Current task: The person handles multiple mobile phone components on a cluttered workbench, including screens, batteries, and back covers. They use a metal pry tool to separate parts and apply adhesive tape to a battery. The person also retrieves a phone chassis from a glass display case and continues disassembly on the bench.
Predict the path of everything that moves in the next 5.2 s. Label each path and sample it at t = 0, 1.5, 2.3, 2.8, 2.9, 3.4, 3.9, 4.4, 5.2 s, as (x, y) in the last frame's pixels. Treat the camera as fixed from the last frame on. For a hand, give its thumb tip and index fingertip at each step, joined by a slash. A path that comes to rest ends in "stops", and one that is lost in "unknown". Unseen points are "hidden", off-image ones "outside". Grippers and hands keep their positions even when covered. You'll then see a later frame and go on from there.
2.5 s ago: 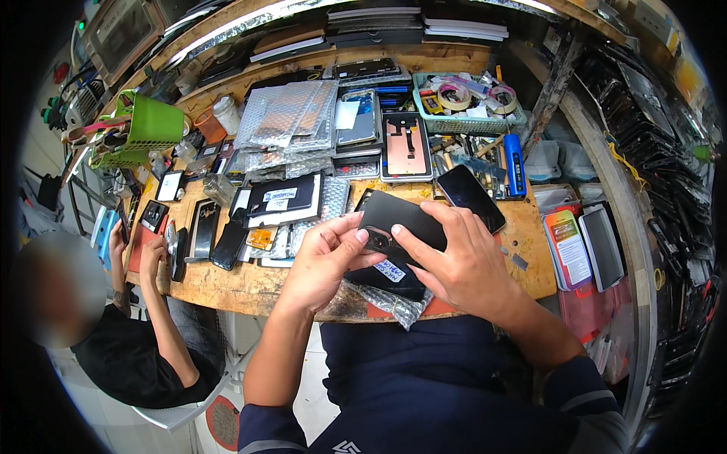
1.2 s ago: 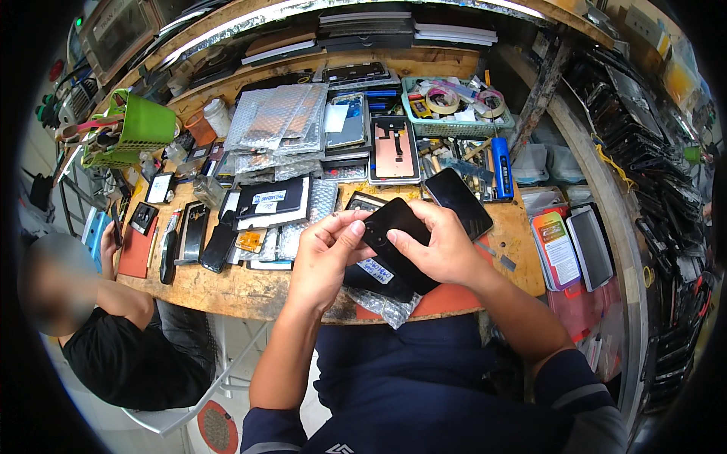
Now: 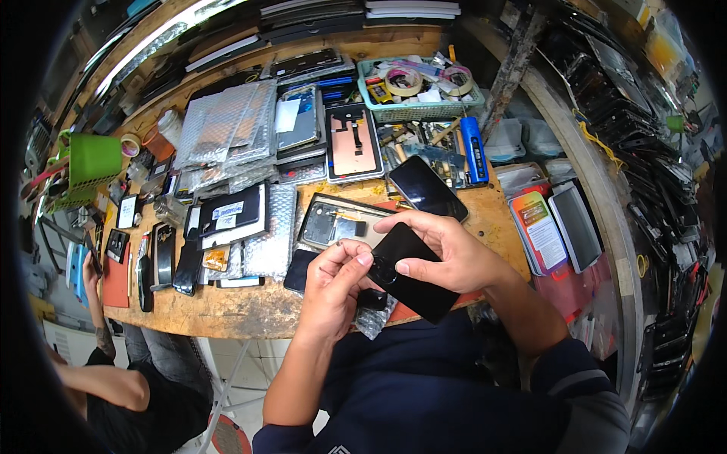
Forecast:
roll of masking tape: (402, 82) (394, 62) (350, 180) (332, 267) (346, 289) (322, 252) (345, 236) (406, 84) (406, 84)
strip of masking tape: hidden hidden hidden hidden hidden hidden (315, 266) (299, 390) hidden
black phone with handwritten label: (304, 272) (304, 272) (304, 272) (304, 272) (304, 272) (304, 272) (304, 272) (304, 272) (351, 258)
battery banded to bubble-wrap packet: (370, 320) (370, 320) (370, 320) (370, 320) (370, 320) (370, 320) (370, 320) (370, 320) (345, 260)
left hand: (364, 253)/(370, 255) (239, 292)/(241, 294) (331, 203)/(327, 197) (310, 288)/(305, 292) (318, 305)/(312, 307) (303, 295)/(283, 297) (293, 274)/(294, 285) (279, 365)/(287, 374) (367, 302)/(364, 258)
right hand: (399, 271)/(378, 230) (399, 78)/(399, 70) (370, 230)/(347, 202) (345, 311)/(324, 296) (355, 329)/(330, 312) (328, 306)/(309, 283) (343, 236)/(354, 238) (369, 278)/(354, 239) (388, 278)/(368, 239)

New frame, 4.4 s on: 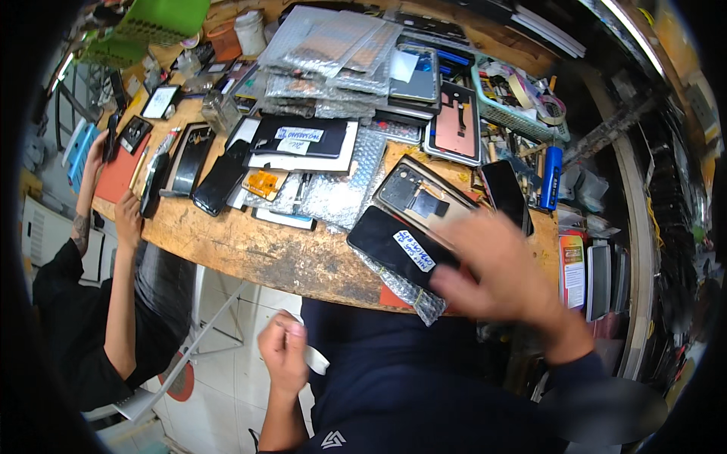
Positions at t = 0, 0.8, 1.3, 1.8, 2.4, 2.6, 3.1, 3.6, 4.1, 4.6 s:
black phone back cover: (527, 271) (527, 271) (527, 271) (527, 271) (527, 271) (527, 271) (537, 278) (525, 270) (540, 284) (535, 278)
strip of masking tape: (312, 356) hidden hidden hidden (365, 278) (384, 283) (499, 277) (482, 266) (542, 245) (528, 241)
black phone with handwritten label: (403, 249) (451, 229) (453, 218) (456, 207) (400, 246) (422, 247) (428, 233) stops
battery banded to bubble-wrap packet: (403, 288) (437, 231) (443, 225) (450, 220) (389, 270) (406, 279) (433, 295) stops
left hand: (300, 322)/(302, 335) (422, 282)/(449, 237) (421, 262)/(413, 212) (431, 259)/(415, 206) (349, 275)/(341, 269) (375, 279)/(367, 276) (489, 265)/(487, 260) (476, 252)/(474, 247) (473, 265)/(492, 256) (462, 272)/(503, 257)
right hand: (450, 259)/(451, 215) (457, 265)/(456, 220) (464, 253)/(467, 208) (476, 251)/(474, 206) (414, 311)/(423, 265) (431, 327)/(450, 287) (509, 286)/(522, 262) (492, 273)/(501, 265) (521, 281)/(552, 250) (492, 300)/(538, 250)

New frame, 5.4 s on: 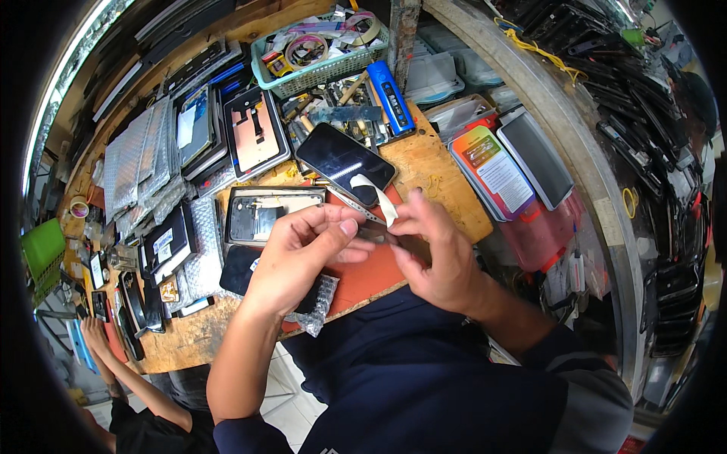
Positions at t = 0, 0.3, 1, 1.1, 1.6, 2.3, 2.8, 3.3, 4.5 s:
black phone back cover: (381, 236) (377, 240) (357, 248) (353, 249) (337, 254) (320, 237) (318, 252) (252, 240) (173, 304)
strip of masking tape: (378, 196) (363, 181) (347, 227) (339, 228) (313, 247) (278, 267) hidden hidden hidden
left hand: (354, 231)/(359, 216) (345, 221)/(336, 203) (329, 221)/(325, 199) (327, 227)/(323, 203) (290, 227)/(293, 229) (254, 253)/(245, 241) (265, 252)/(266, 234) (209, 247)/(199, 232) (160, 323)/(167, 322)
right hand: (392, 250)/(412, 187) (391, 237)/(430, 122) (348, 227)/(364, 195) (345, 227)/(361, 197) (331, 253)/(339, 240) (343, 262)/(331, 251) (331, 271)/(325, 236) (287, 251)/(293, 254) (295, 306)/(275, 265)

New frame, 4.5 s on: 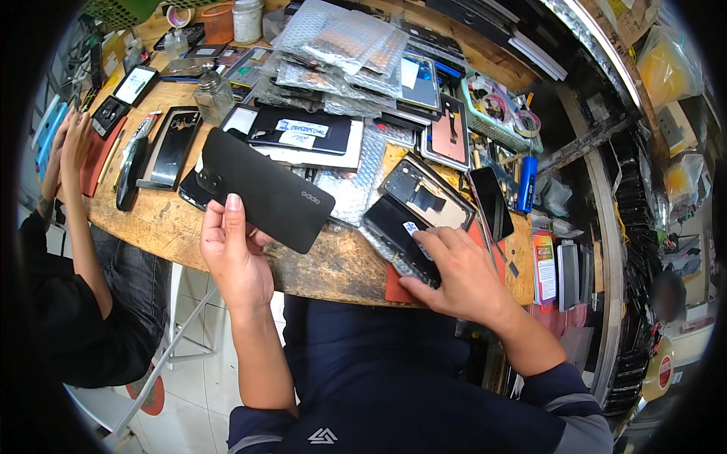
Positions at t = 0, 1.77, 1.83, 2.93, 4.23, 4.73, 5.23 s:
black phone back cover: (266, 190) (281, 188) (274, 190) (261, 203) (262, 223) (284, 213) (404, 211)
strip of masking tape: hidden hidden hidden hidden (246, 176) (299, 161) (364, 147)
black phone with handwritten label: (407, 234) (338, 141) (329, 141) (323, 143) (347, 165) (305, 216) (359, 203)
left hand: (235, 195)/(243, 201) (258, 189)/(257, 169) (251, 193)/(249, 171) (237, 195)/(266, 192) (192, 198)/(288, 141) (259, 222)/(314, 156) (372, 222)/(394, 199)
right hand: (412, 277)/(423, 234) (337, 189)/(360, 135) (332, 189)/(354, 137) (320, 191)/(347, 119) (376, 184)/(356, 165) (324, 284)/(328, 216) (439, 240)/(394, 229)

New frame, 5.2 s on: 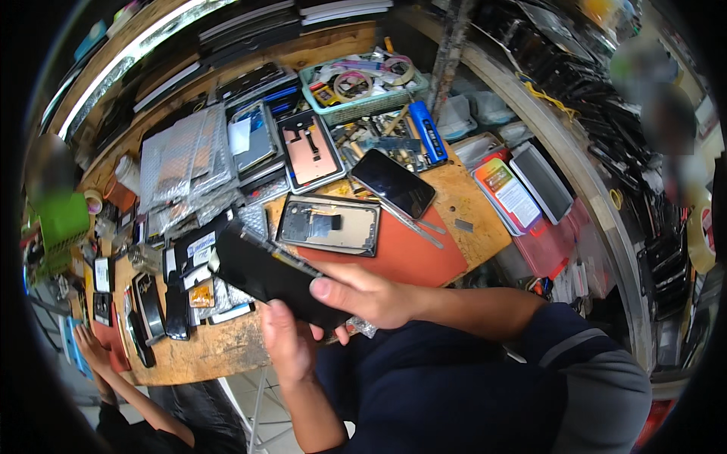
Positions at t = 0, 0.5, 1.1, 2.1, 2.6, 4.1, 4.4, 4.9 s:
black phone back cover: (278, 278) (264, 262) (339, 242) (301, 240) (352, 226) hidden hidden hidden
strip of masking tape: (214, 260) hidden hidden (288, 175) (322, 170) hidden hidden hidden
black phone with handwritten label: (284, 267) (241, 254) (364, 217) (321, 239) (376, 216) hidden hidden hidden
battery banded to bubble-wrap packet: (359, 327) (359, 327) (359, 327) (359, 327) (359, 327) (359, 327) (307, 294) (294, 265)
yellow rubber band: hidden hidden hidden (313, 251) (361, 249) hidden hidden hidden
left hand: (254, 307)/(275, 268) (261, 271)/(249, 251) (343, 250)/(330, 232) (297, 250)/(289, 239) (324, 251)/(305, 232) (137, 358)/(131, 348) (302, 358)/(306, 349) (354, 311)/(342, 281)
right hand: (307, 291)/(290, 291) (462, 199)/(464, 196) (360, 253)/(365, 251) (375, 208)/(358, 228) (369, 272)/(360, 247) (402, 268)/(401, 251) (368, 326)/(353, 288) (376, 250)/(352, 264)

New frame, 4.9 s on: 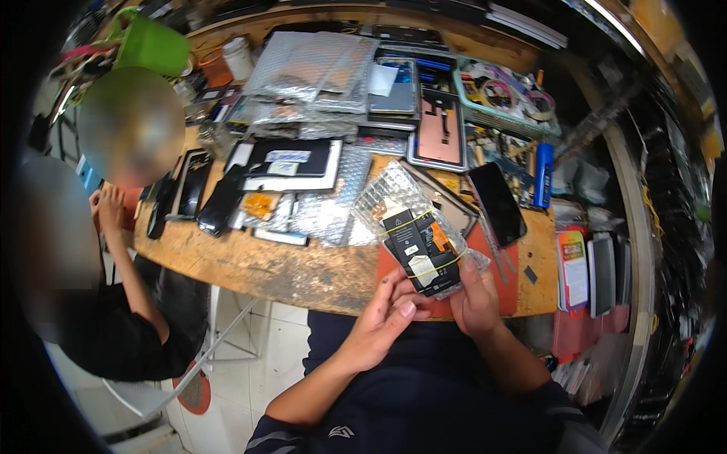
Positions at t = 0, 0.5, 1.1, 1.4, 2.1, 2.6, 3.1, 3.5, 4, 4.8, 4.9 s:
battery banded to bubble-wrap packet: (417, 235) (195, 229) (144, 183) (140, 174) (271, 195) (358, 232) (343, 234) (346, 232) (343, 237) (366, 245) (359, 242)
left hand: (408, 301)/(407, 266) (192, 247)/(198, 236) (151, 188)/(152, 180) (155, 195)/(147, 182) (295, 260)/(271, 219) (370, 297)/(345, 265) (360, 298)/(337, 261) (361, 299)/(335, 264) (353, 296)/(334, 254) (380, 310)/(352, 285) (371, 305)/(347, 280)
right hand: (464, 256)/(430, 256) (433, 280)/(427, 272) (405, 294)/(410, 288) (404, 294)/(408, 288) (403, 295)/(406, 290) (374, 279)/(393, 248) (391, 274)/(396, 249) (393, 275)/(400, 249) (426, 270)/(423, 254) (389, 292)/(405, 253) (395, 288)/(407, 254)

